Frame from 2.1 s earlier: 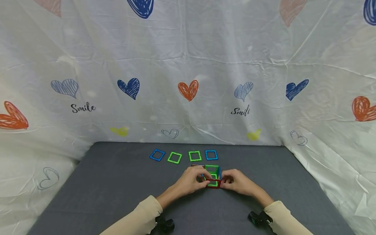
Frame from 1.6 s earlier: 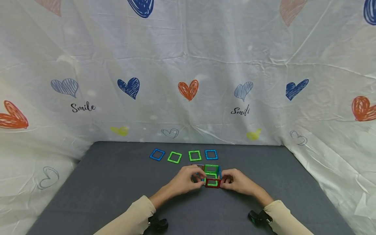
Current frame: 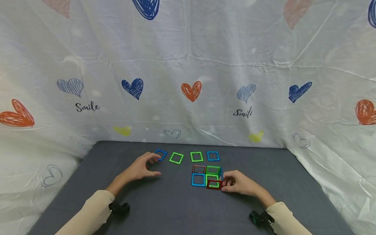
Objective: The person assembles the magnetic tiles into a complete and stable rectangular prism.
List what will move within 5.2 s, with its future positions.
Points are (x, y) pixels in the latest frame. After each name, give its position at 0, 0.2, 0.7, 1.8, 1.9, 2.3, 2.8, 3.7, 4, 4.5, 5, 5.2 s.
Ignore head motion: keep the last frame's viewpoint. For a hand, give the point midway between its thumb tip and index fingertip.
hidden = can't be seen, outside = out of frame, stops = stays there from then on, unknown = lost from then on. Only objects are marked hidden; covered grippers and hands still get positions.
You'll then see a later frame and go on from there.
blue and brown square magnetic tile: (160, 155) (160, 155) (160, 155) (159, 156) (159, 157) (157, 156) (152, 152) (145, 156) (147, 159) (152, 160) (156, 168) (158, 172)
left hand: (159, 166) (157, 161) (156, 157) (154, 161) (154, 161) (153, 160) (149, 157) (140, 162) (143, 164) (147, 164) (150, 168) (153, 170)

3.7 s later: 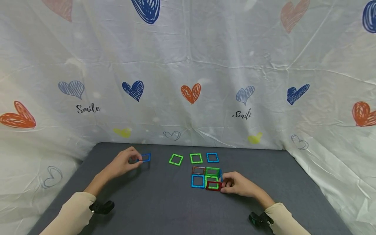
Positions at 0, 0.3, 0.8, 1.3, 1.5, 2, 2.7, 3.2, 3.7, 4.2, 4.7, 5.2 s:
blue and brown square magnetic tile: (145, 157) (147, 160) (152, 161) (156, 169) (158, 173) (164, 176) (174, 181) (181, 184) (186, 186) (194, 187) (197, 187) (199, 185)
left hand: (140, 164) (143, 165) (147, 165) (150, 169) (153, 171) (159, 174) (171, 179) (178, 181) (184, 183) (191, 183) (195, 183) (196, 181)

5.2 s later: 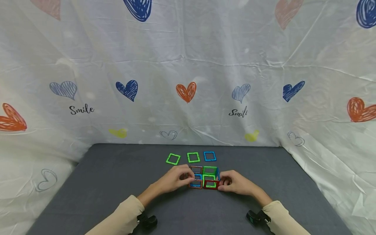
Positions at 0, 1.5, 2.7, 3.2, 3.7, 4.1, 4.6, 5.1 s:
left hand: (193, 181) (190, 183) (186, 183) (169, 174) (163, 169) (163, 166) (167, 162) (170, 161)

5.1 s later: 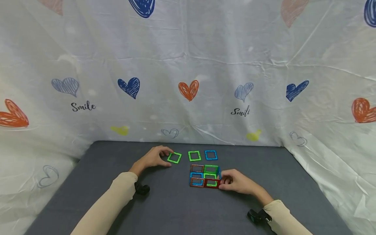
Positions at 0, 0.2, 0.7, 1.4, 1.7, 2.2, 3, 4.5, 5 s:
green square magnetic tile: (174, 157) (175, 158) (175, 159) (170, 156) (164, 155) (158, 155) (157, 161) (162, 169) (164, 171)
left hand: (171, 160) (171, 162) (170, 164) (165, 162) (160, 161) (153, 161) (151, 162) (156, 167) (159, 169)

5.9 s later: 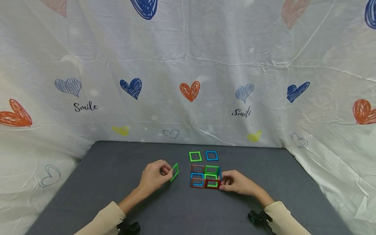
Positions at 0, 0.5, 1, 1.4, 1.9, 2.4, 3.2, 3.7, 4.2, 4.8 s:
green square magnetic tile: (174, 172) (181, 173) (185, 172) (186, 174) (188, 175) stops
left hand: (170, 173) (178, 174) (182, 173) (183, 173) (185, 175) (187, 176) (188, 175) (189, 176) stops

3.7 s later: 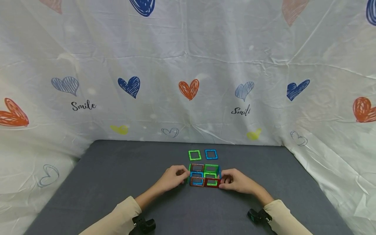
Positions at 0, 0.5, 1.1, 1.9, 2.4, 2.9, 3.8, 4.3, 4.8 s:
left hand: (189, 175) (190, 176) (190, 177) (190, 178) (189, 182) stops
right hand: (218, 186) (218, 186) (218, 186) (218, 186) (219, 186) (219, 186) (218, 186) (219, 184) (226, 170)

